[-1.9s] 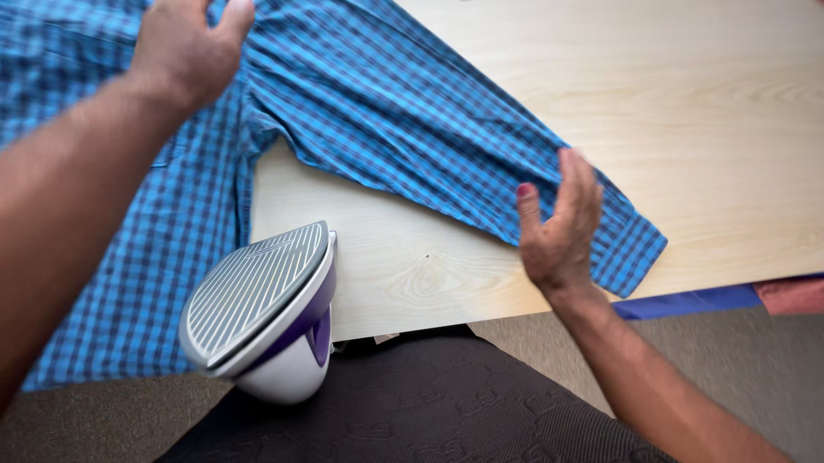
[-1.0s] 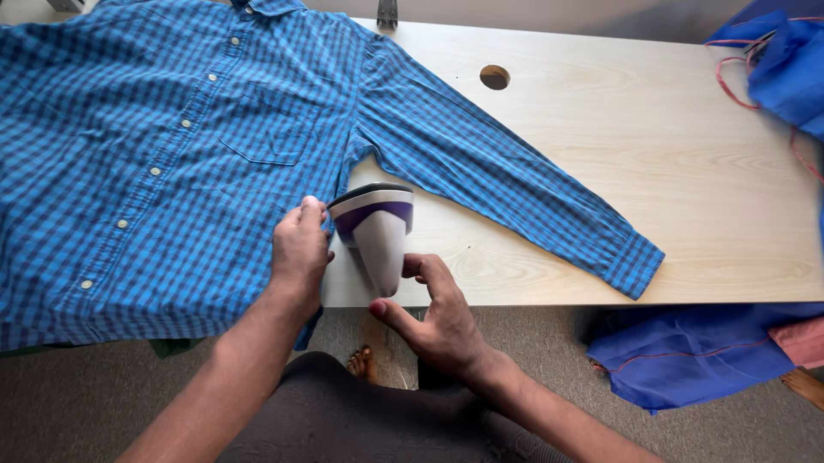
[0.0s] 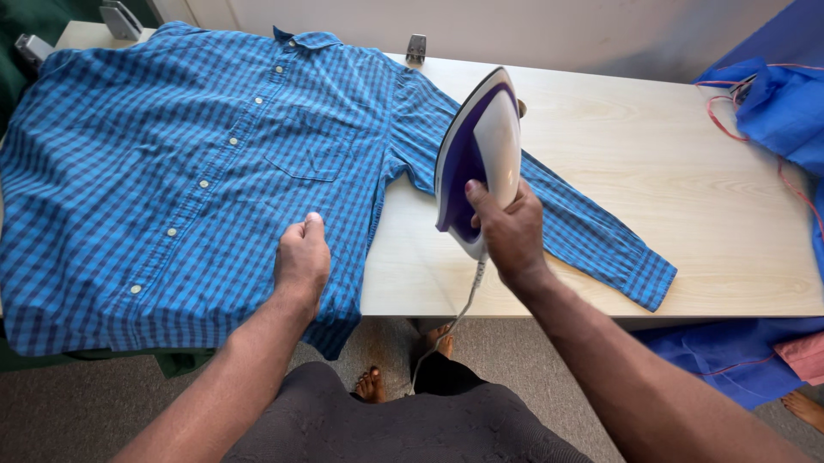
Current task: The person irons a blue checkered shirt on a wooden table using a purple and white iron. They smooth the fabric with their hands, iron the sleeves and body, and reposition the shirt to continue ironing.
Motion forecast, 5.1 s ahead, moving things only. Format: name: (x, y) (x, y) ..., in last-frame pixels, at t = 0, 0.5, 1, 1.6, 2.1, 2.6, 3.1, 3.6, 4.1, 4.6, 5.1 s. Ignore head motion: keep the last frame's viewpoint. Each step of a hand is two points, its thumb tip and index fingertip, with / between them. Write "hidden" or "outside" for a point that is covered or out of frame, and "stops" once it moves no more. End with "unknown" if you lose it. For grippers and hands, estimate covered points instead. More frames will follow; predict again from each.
purple and white iron: (478, 163) (502, 124) (482, 118) (421, 129) (433, 131) (426, 129) (422, 127) (442, 141) (451, 146) (454, 137) (457, 141)
left hand: (312, 216)/(325, 235) (362, 168)/(350, 180) (378, 141)/(363, 129) (380, 132)/(382, 101) (383, 125)/(380, 98) (387, 116)/(390, 88) stops
right hand: (470, 186)/(477, 188) (502, 124)/(506, 133) (484, 109)/(485, 107) (414, 96)/(420, 67) (426, 93)/(427, 73) (424, 98)/(422, 68) (418, 97)/(412, 68) (443, 111)/(436, 88) (454, 117)/(449, 92) (458, 108)/(452, 83) (461, 112)/(454, 88)

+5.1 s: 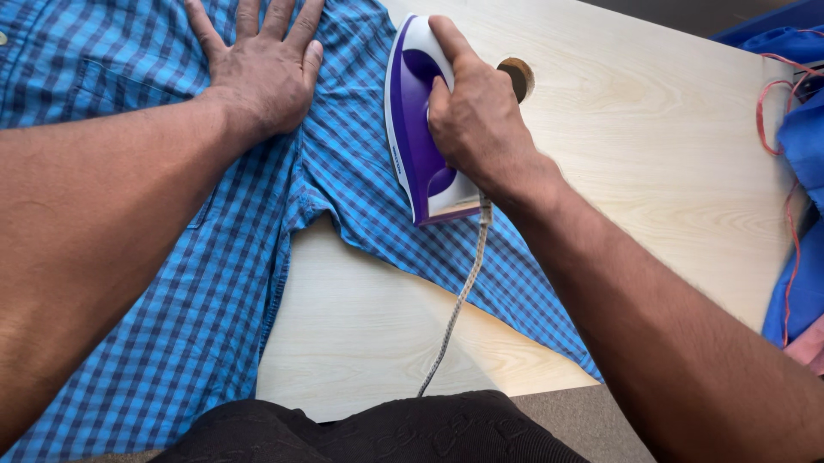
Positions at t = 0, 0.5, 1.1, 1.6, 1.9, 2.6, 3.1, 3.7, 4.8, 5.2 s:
purple and white iron: (430, 123) (428, 163) (421, 104) (418, 147) (418, 93) (421, 146) (444, 185) (397, 143) (379, 137) (366, 96)
left hand: (314, 47)/outside (309, 46)/outside (310, 100)/(305, 37) (294, 123)/(287, 60) (294, 131)/(286, 67) (310, 173)/(301, 113) (316, 189)/(315, 135) (304, 186)/(306, 135) (306, 192)/(300, 140) (309, 191)/(298, 138)
right hand: (444, 76)/(437, 22) (439, 122)/(435, 66) (427, 44)/outside (423, 100)/(414, 31) (420, 28)/outside (424, 94)/(412, 28) (444, 155)/(443, 86) (400, 122)/(367, 45) (392, 115)/(339, 46) (375, 70)/outside

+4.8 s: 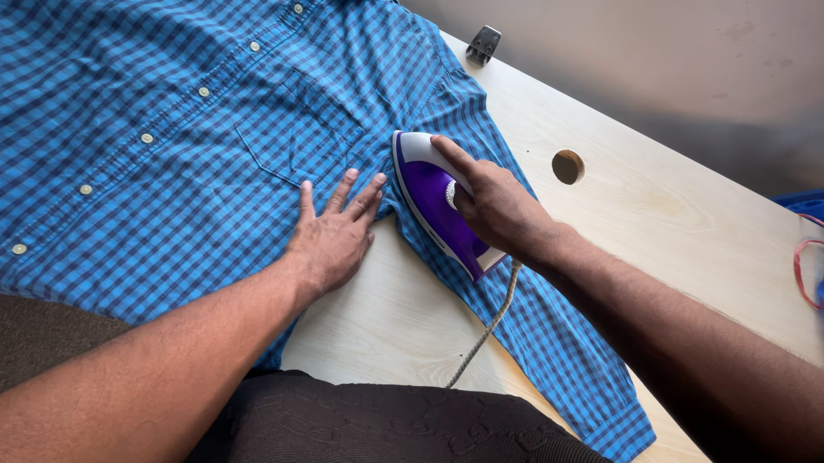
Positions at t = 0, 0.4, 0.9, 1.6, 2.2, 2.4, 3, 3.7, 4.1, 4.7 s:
purple and white iron: (444, 203) (443, 172) (453, 170) (458, 142) (468, 131) (468, 119) (473, 112) (480, 118) (475, 160) (484, 179)
right hand: (459, 190)/(435, 134) (456, 155)/(435, 100) (466, 154)/(450, 97) (469, 122)/(461, 66) (480, 111)/(474, 55) (478, 94)/(475, 37) (485, 89)/(486, 31) (491, 97)/(491, 38) (489, 140)/(486, 82) (498, 161)/(502, 102)

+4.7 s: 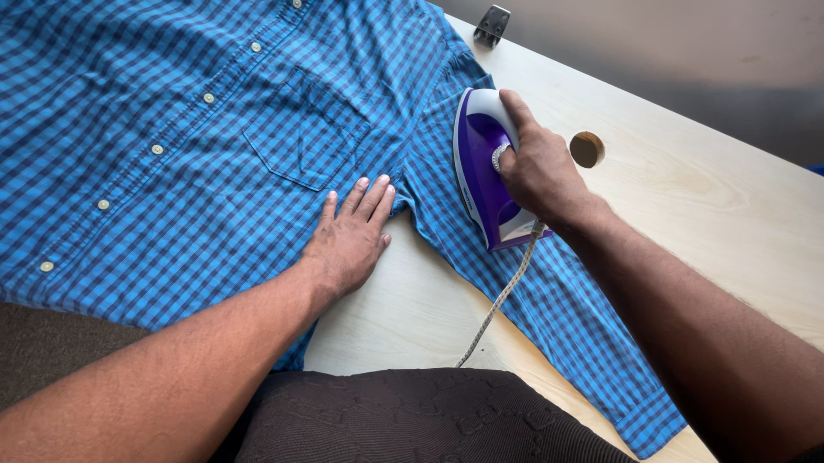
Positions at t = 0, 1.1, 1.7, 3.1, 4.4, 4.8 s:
purple and white iron: (497, 168) (502, 151) (505, 171) (490, 182) (514, 197) (527, 176)
right hand: (510, 149)/(511, 88) (513, 128)/(516, 69) (515, 150)/(516, 90) (503, 160)/(504, 104) (529, 180)/(537, 124) (541, 156)/(551, 101)

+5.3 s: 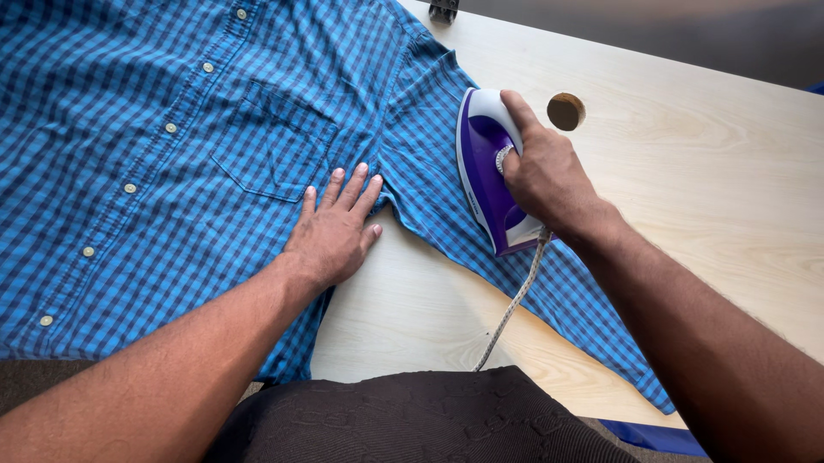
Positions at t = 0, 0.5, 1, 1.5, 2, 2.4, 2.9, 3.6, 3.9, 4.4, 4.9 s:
purple and white iron: (500, 170) (461, 119) (429, 158) (459, 143) (441, 121) (437, 129) (494, 168) (442, 214) (440, 214) (435, 224) (441, 206)
left hand: (378, 227)/(377, 180) (378, 226)/(376, 177) (376, 226)/(373, 175) (374, 226)/(375, 178) (375, 227)/(376, 179) (373, 228)/(376, 179) (372, 227)/(373, 179) (342, 224)/(366, 183) (340, 228)/(365, 183) (339, 224)/(365, 180) (328, 232)/(371, 183)
right hand: (512, 147)/(511, 89) (470, 92)/(462, 27) (441, 138)/(421, 74) (469, 123)/(457, 60) (455, 100)/(452, 26) (445, 103)/(437, 37) (505, 145)/(508, 86) (454, 202)/(429, 144) (451, 203)/(426, 146) (446, 205)/(422, 151) (455, 190)/(434, 132)

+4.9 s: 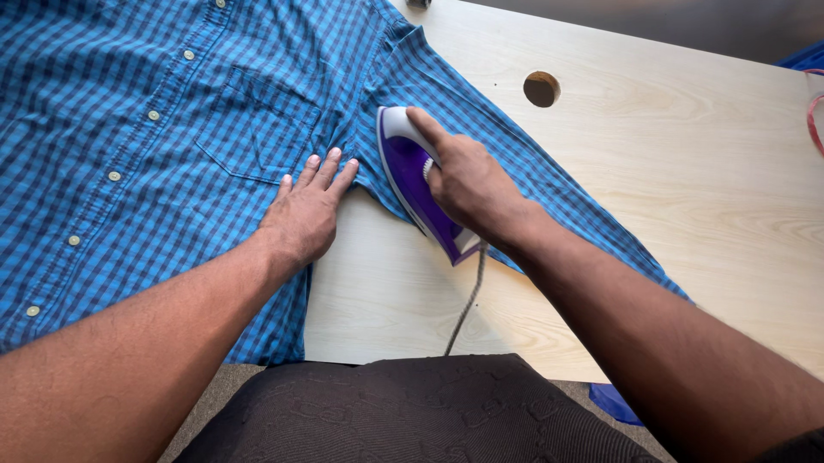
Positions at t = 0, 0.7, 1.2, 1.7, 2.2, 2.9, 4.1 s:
purple and white iron: (425, 181) (496, 187) (478, 178) (506, 191) (542, 207) (562, 222) (593, 272)
left hand: (311, 212)/(354, 161) (313, 214)/(354, 164) (409, 188)/(399, 142) (408, 195)/(401, 147) stops
right hand: (438, 164)/(415, 106) (510, 167)/(510, 110) (484, 148)/(498, 103) (526, 174)/(538, 135) (558, 186)/(575, 141) (577, 203)/(597, 160) (614, 254)/(636, 216)

